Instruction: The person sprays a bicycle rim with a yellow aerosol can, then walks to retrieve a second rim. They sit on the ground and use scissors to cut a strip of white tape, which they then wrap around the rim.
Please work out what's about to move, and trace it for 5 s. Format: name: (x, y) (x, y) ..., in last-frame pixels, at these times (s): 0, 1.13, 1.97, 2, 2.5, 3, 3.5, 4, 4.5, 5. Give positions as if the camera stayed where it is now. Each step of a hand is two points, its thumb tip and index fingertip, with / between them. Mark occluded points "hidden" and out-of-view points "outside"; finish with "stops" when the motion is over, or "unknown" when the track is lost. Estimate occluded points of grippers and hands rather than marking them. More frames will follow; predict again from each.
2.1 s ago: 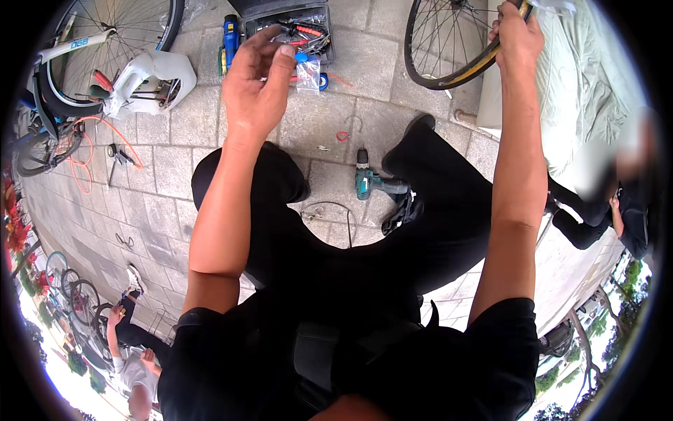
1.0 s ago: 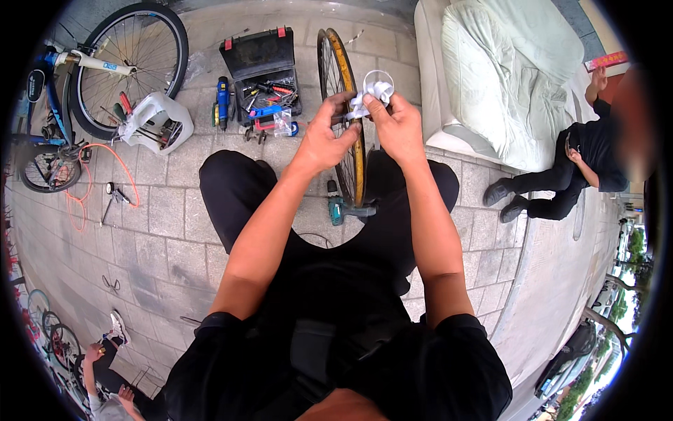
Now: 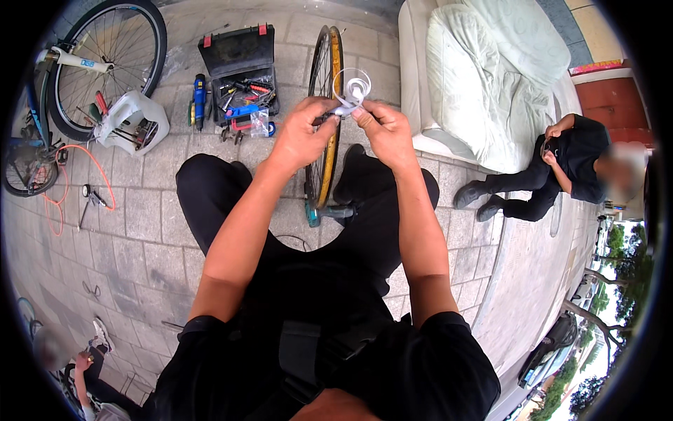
bicycle wheel with yellow-lined rim: (324, 116) (325, 110) (308, 115) (308, 114) (304, 122) (305, 126) (297, 120) (317, 115) (328, 104) (343, 88)
tangled white tape strip: (351, 93) (352, 101) (365, 85) (366, 85) (393, 93) (383, 94) (349, 103) (353, 91) (353, 30) (365, 9)
left hand: (334, 119)/(338, 103) (320, 105)/(331, 89) (353, 106)/(351, 87) (356, 108)/(354, 89) (361, 114)/(357, 96) (359, 110)/(362, 98) (328, 106)/(332, 96) (330, 108)/(323, 92) (106, 247)/(102, 239) (261, 300)/(270, 303)
right hand: (356, 113)/(354, 107) (379, 98)/(376, 90) (376, 77)/(377, 74) (375, 75)/(379, 72) (391, 87)/(407, 80) (394, 85)/(401, 77) (372, 123)/(366, 108) (371, 80)/(368, 76) (343, 25)/(359, 22) (351, 0)/(358, 6)

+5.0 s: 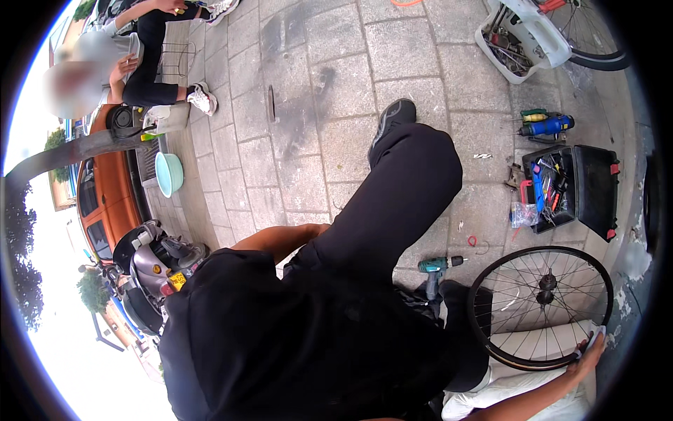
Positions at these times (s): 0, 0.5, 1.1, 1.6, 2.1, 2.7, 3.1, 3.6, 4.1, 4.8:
bicycle wheel with yellow-lined rim: (543, 303) (536, 337) (576, 138) (438, 25) (427, 6) (405, 12) (424, 22) outside outside outside
tangled white tape strip: (594, 339) outside hidden outside outside outside outside outside outside outside
large metal scissors: outside outside outside outside outside outside outside outside outside (282, 2)
flat metal file: (271, 102) (271, 102) (271, 102) (270, 103) (274, 104) (178, 125) hidden hidden hidden hidden
left hand: (337, 226)/(334, 229) (317, 182)/(317, 186) (292, 131)/(288, 132) (283, 118)/(279, 120) (291, 113)/(287, 115) (187, 122)/(191, 126) (199, 119)/(204, 120) (272, 38)/(272, 41) outside (276, 1)/(283, 8)
right hand: (604, 331)/(600, 328) outside unknown

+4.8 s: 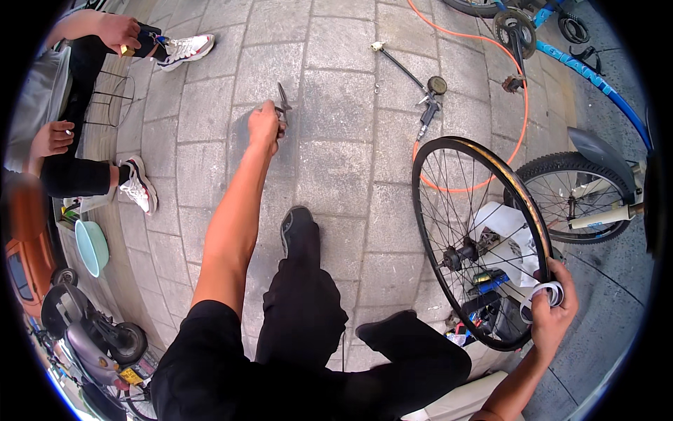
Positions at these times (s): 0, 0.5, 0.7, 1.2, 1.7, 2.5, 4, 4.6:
bicycle wheel with yellow-lined rim: (475, 246) (453, 351) (458, 377) (441, 381) (441, 385) (452, 360) (469, 326) (471, 333)
tangled white tape strip: (544, 297) (425, 371) (417, 402) (391, 395) (393, 399) (407, 376) (486, 373) (494, 372)
large metal scissors: (282, 111) (520, 366) (499, 386) (472, 395) (465, 383) outside (450, 406) (459, 403)
left hand: (272, 101)/(277, 113) (465, 353)/(465, 339) (469, 363)/(470, 356) (447, 372)/(454, 380) (447, 379)/(456, 389) (461, 369)/(484, 338) (511, 357)/(516, 321) (509, 363)/(515, 331)
right hand: (542, 293)/(552, 262) (419, 373)/(442, 354) (423, 407)/(444, 389) (476, 366)/(475, 360) (476, 357)/(466, 354) (434, 410)/(428, 396) (444, 384)/(455, 382) (457, 378)/(470, 377)

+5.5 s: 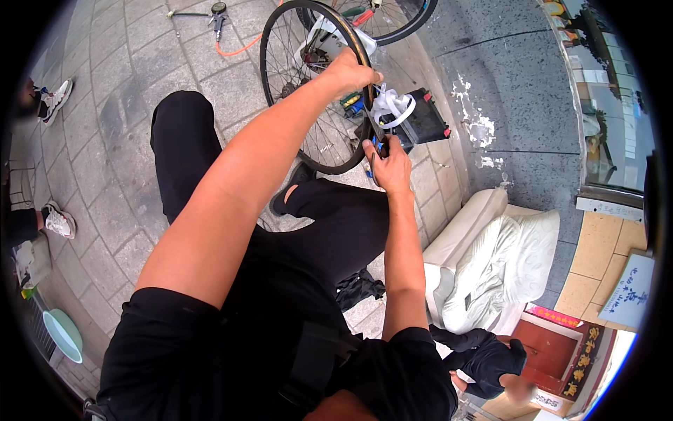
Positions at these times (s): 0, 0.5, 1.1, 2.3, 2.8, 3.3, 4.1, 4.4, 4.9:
bicycle wheel with yellow-lined rim: (314, 87) (314, 89) (315, 93) (278, 123) (278, 108) (288, 104) (291, 96) (305, 105) (309, 114)
tangled white tape strip: (391, 106) (396, 116) (371, 118) (331, 72) (165, 94) hidden hidden hidden hidden
large metal scissors: (375, 137) (377, 140) (376, 140) (370, 75) (319, 117) (291, 130) (351, 142) (360, 144) (350, 165)
left hand: (384, 79)/(363, 61) (379, 77)/(365, 63) (360, 82)/(354, 71) (331, 115)/(328, 81) (196, 92)/(205, 96) unknown
right hand: (366, 143)/(383, 144) (367, 150)/(377, 152) (361, 141)/(367, 139) (349, 90)/(353, 84) (297, 114)/(315, 114) (284, 122)/(303, 116) (341, 144)/(334, 155) (373, 143)/(341, 175) (367, 157)/(328, 201)

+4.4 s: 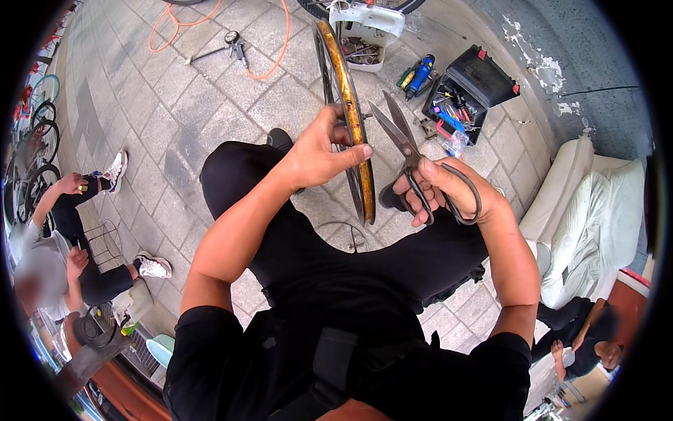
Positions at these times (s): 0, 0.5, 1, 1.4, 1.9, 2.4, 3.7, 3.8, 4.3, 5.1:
bicycle wheel with yellow-lined rim: (346, 122) (355, 129) (356, 129) (358, 129) (362, 130) (362, 130) (379, 138) (380, 139) (376, 136) (370, 123)
large metal scissors: (414, 158) (409, 183) (407, 181) (413, 178) (420, 183) (415, 195) (460, 187) (460, 193) (440, 202) (409, 196)
left hand: (368, 151)/(354, 118) (387, 178)/(369, 136) (385, 176)/(370, 134) (383, 180)/(372, 137) (385, 185)/(374, 140) (397, 183)/(379, 140) (410, 203)/(401, 161) (412, 202)/(402, 159) (415, 196)/(403, 153) (403, 184)/(394, 142)
right hand: (426, 158)/(403, 193) (425, 171)/(394, 225) (421, 172)/(393, 221) (424, 172)/(405, 218) (434, 178)/(404, 222) (423, 193)/(407, 240) (458, 182)/(469, 234) (459, 187)/(471, 238) (451, 193)/(430, 242) (429, 196)/(372, 220)

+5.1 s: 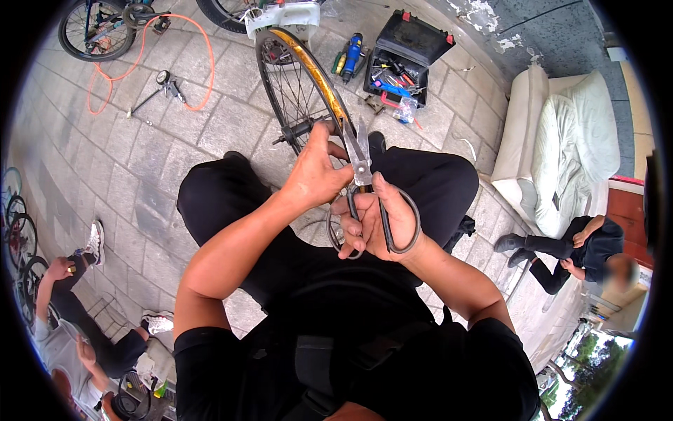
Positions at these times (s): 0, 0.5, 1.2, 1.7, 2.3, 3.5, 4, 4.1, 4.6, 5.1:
bicycle wheel with yellow-lined rim: (305, 118) (301, 123) (296, 123) (296, 121) (304, 130) (295, 135) (294, 141) (294, 142) (308, 144) (311, 136)
large metal scissors: (363, 176) (369, 175) (364, 171) (355, 163) (342, 156) (306, 150) (302, 169) (305, 172) (350, 162) (397, 142)
left hand: (356, 166)/(335, 129) (353, 166)/(332, 128) (350, 167)/(331, 126) (344, 164)/(326, 125) (325, 157)/(313, 121) (257, 99)/(260, 109) (259, 108)/(252, 120) (261, 112)/(254, 122) (279, 111)/(275, 119) (288, 102)/(287, 108)
right hand: (383, 170)/(335, 211) (383, 169)/(360, 217) (387, 159)/(346, 214) (371, 160)/(337, 201) (364, 152)/(328, 194) (320, 151)/(305, 191) (303, 178)/(298, 208) (306, 183)/(301, 212) (340, 171)/(352, 181) (337, 115)/(324, 117)

